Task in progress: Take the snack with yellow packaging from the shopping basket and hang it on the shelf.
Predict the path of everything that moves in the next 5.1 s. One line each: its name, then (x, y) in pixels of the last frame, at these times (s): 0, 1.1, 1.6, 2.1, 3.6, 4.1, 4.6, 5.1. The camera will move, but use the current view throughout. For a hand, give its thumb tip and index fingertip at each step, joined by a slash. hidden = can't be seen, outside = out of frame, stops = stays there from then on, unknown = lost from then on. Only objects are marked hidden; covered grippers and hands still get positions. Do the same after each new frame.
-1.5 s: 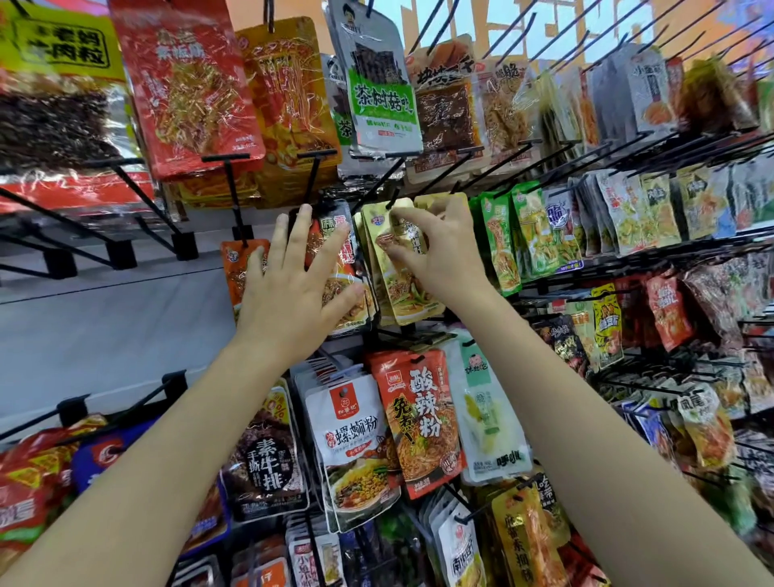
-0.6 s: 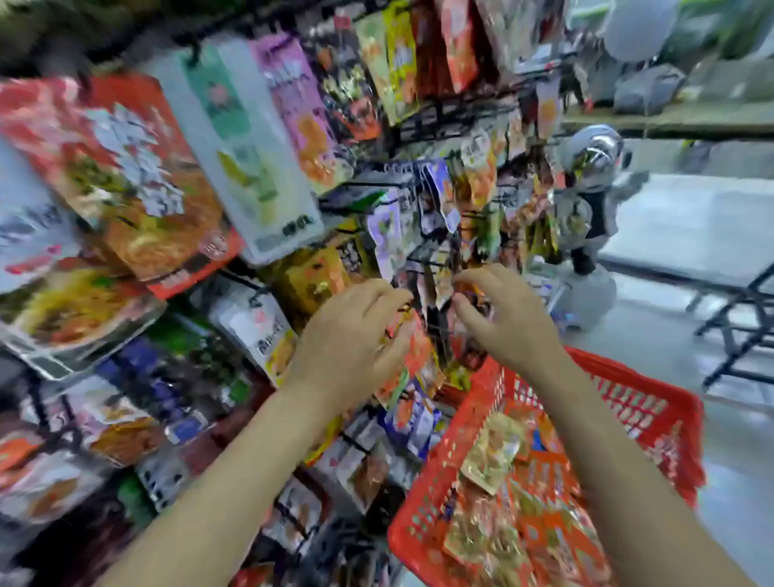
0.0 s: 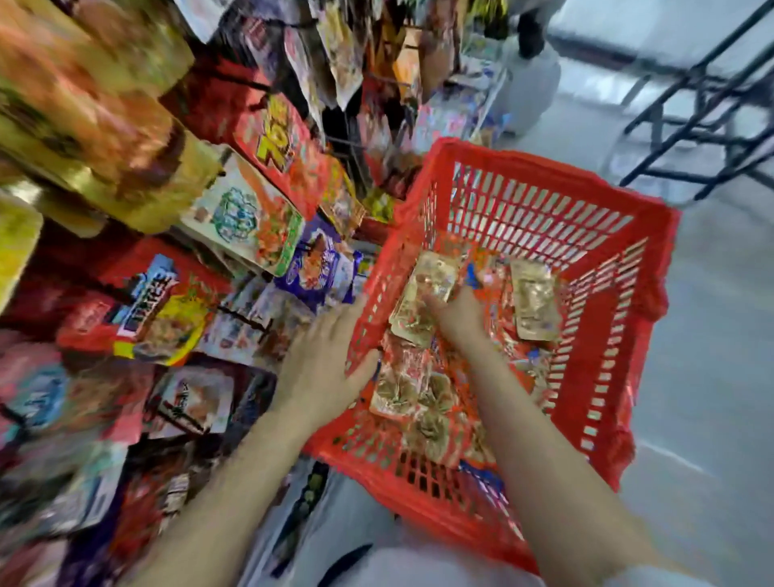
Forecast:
yellow snack packet: (423, 297) (495, 286) (486, 281) (514, 280) (457, 291) (406, 368) (418, 369) (487, 316)
yellow snack packet: hidden hidden hidden hidden hidden hidden (393, 365) (435, 312)
left hand: (376, 347)/(358, 293) (412, 313)/(383, 251) (410, 314)/(385, 252) (408, 313)/(386, 252) (393, 331)/(376, 268) (367, 387)/(342, 319) (373, 386)/(345, 318) (457, 332)/(453, 318)
right hand: (418, 294)/(439, 292) (490, 286)/(516, 278) (476, 280)/(499, 271) (510, 279)/(535, 276) (438, 295)/(456, 279) (399, 361)/(426, 322) (413, 355)/(432, 313) (454, 294)/(469, 246)

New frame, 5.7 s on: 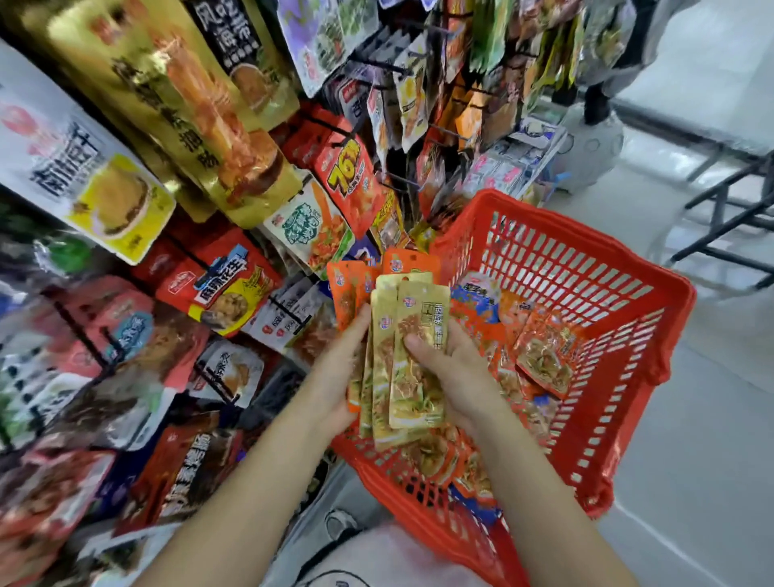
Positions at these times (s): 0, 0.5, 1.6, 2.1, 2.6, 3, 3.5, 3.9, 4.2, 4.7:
yellow snack packet: (418, 355) (295, 421) hidden hidden hidden hidden hidden hidden hidden hidden
yellow snack packet: (387, 361) (276, 427) hidden hidden hidden hidden hidden hidden hidden hidden
yellow snack packet: (370, 363) (237, 438) hidden hidden hidden hidden hidden hidden hidden hidden
orange snack packet: (411, 264) (215, 329) hidden hidden hidden hidden hidden hidden hidden hidden
orange snack packet: (347, 297) (184, 393) hidden hidden hidden hidden hidden hidden hidden hidden
left hand: (376, 311)/(406, 317) (265, 394)/(281, 393) unknown
right hand: (400, 340)/(408, 314) (270, 407)/(281, 384) unknown

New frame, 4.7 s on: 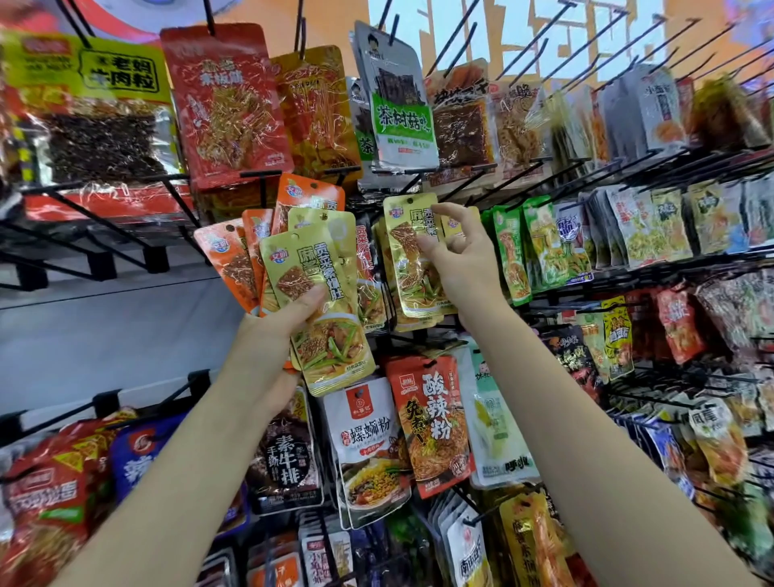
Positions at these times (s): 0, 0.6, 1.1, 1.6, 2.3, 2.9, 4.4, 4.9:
yellow snack packet: (317, 309) (325, 306) (353, 301) (353, 293) (377, 287) (413, 267) (406, 249) hidden
yellow snack packet: (339, 248) (351, 249) (376, 259) (369, 255) (339, 306) (321, 293) (346, 304) (391, 287)
orange snack packet: (308, 198) (323, 197) (334, 210) (335, 207) (332, 209) (324, 209) (344, 213) (341, 227)
orange snack packet: hidden hidden (296, 242) (299, 232) (298, 259) (274, 248) (297, 264) (315, 280)
orange snack packet: (258, 242) (267, 249) (274, 255) (275, 258) (273, 266) (246, 248) (258, 255) (259, 243)
orange snack packet: (229, 263) (236, 258) (243, 268) (247, 268) hidden hidden hidden hidden
left hand: (339, 292)/(327, 276) (337, 289)/(337, 270) (319, 275)/(333, 270) (348, 306)/(347, 286) (367, 311)/(373, 285) (337, 277)/(336, 263) (355, 307)/(353, 284) (349, 263)/(337, 253)
right hand: (423, 232)/(431, 208) (414, 257)/(422, 254) (364, 303)/(376, 285) (364, 297)/(361, 286) (372, 293)/(384, 285) (408, 256)/(422, 190) (342, 257)/(351, 267) (373, 233)/(397, 244)

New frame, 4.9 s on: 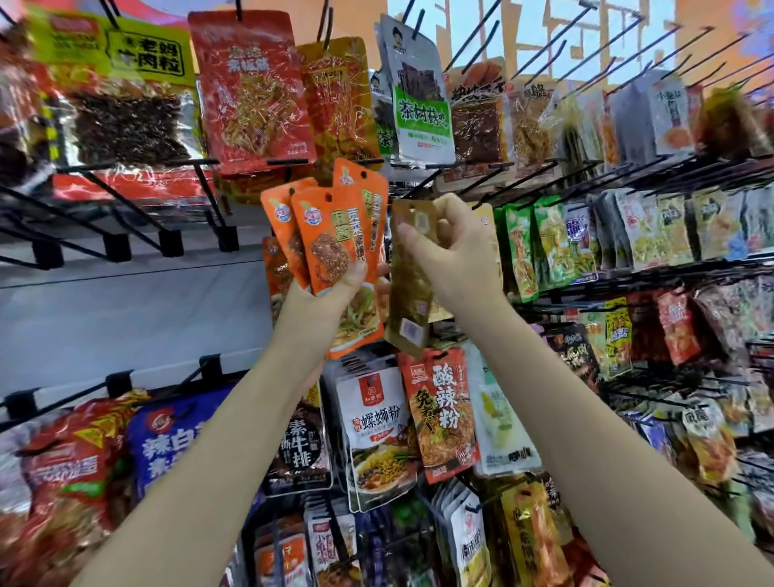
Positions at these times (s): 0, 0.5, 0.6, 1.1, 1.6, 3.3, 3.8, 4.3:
yellow snack packet: (412, 278) (396, 287) (406, 285) (441, 256) (434, 262) (381, 262) stops
orange snack packet: (365, 218) (369, 197) (373, 196) (352, 227) (361, 230) (312, 267) (289, 278) (289, 278)
orange snack packet: (339, 269) (331, 254) (338, 256) (321, 267) (331, 268) hidden (237, 278) (281, 313)
orange snack packet: (285, 230) (282, 223) (286, 224) (267, 233) (276, 239) hidden (171, 278) (202, 293)
orange snack packet: hidden hidden hidden hidden hidden hidden (109, 262) (141, 254)
left hand: (374, 253)/(359, 243) (372, 265)/(372, 246) (374, 260)/(373, 254) (349, 264)/(363, 270) (369, 270)/(365, 264) unknown
right hand: (397, 225)/(419, 237) (380, 234)/(390, 231) (402, 236)/(403, 234) (439, 197)/(444, 206) (435, 210)/(449, 212) (299, 209)/(304, 228) (290, 203)/(301, 214) (264, 249)/(270, 247)

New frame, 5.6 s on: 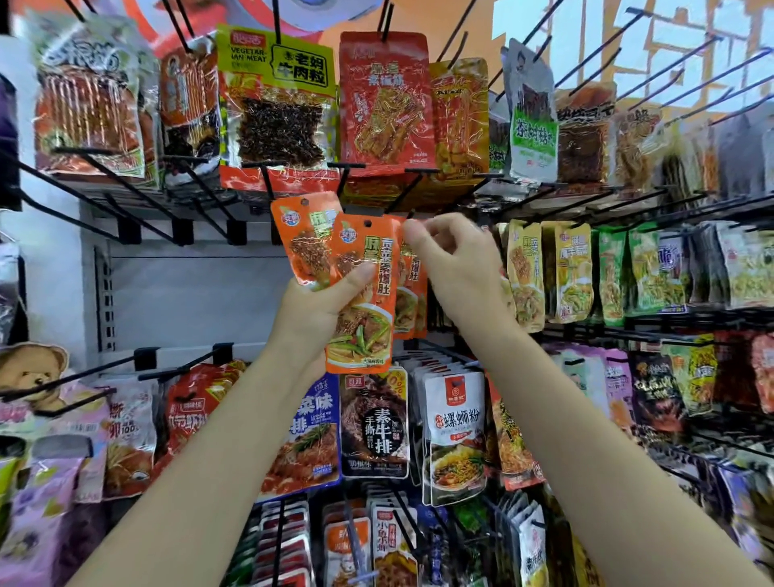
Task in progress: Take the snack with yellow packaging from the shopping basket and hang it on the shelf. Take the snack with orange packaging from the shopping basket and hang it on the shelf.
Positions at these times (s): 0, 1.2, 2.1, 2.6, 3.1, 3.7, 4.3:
orange snack packet: (308, 244) (401, 277) (418, 278) (396, 282) (400, 273) hidden hidden
left hand: (376, 269)/(372, 260) (398, 259)/(402, 269) (404, 258)/(399, 276) (402, 298)/(395, 235) (473, 329)/(466, 304) outside outside
right hand: (407, 226)/(413, 241) (414, 217)/(407, 242) (420, 208)/(430, 216) (415, 282)/(419, 247) (513, 326)/(509, 306) outside outside

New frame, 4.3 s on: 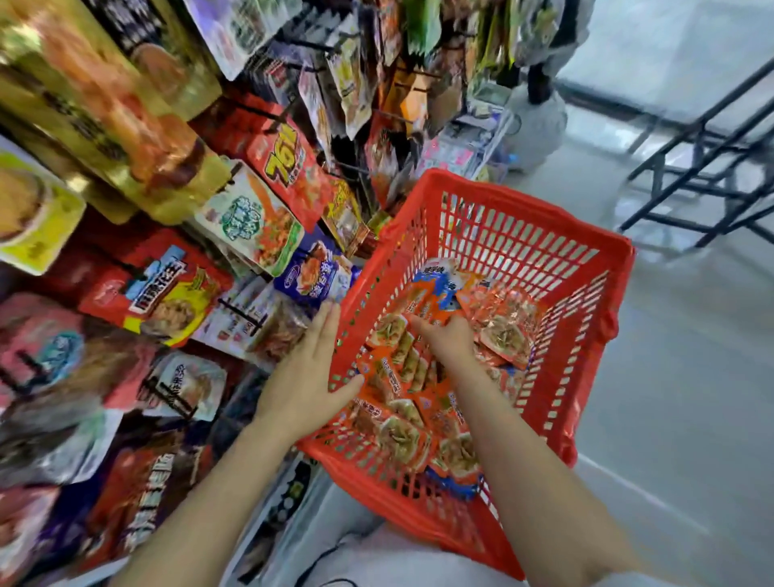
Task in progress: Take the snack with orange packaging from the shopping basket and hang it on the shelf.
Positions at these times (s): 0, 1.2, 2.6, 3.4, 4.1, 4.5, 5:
bunch of orange snack packets: (403, 321) (403, 318) (357, 344) (284, 422) (278, 432) (296, 378) (229, 384)
bunch of orange snack packets: (399, 426) (399, 426) (399, 426) (393, 408) (391, 399) (359, 354) (286, 318)
left hand: (365, 368)/(332, 297) (364, 369)/(332, 300) (329, 333)/(359, 328) (303, 393)/(299, 381) (292, 394)/(284, 385) (300, 307)/(329, 316) (315, 340)/(326, 294)
right hand: (407, 315)/(431, 326) (391, 322)/(410, 317) (384, 318)/(380, 308) (385, 356)/(392, 344) (360, 379)/(379, 353) (343, 311)/(372, 292) (284, 256)/(283, 230)

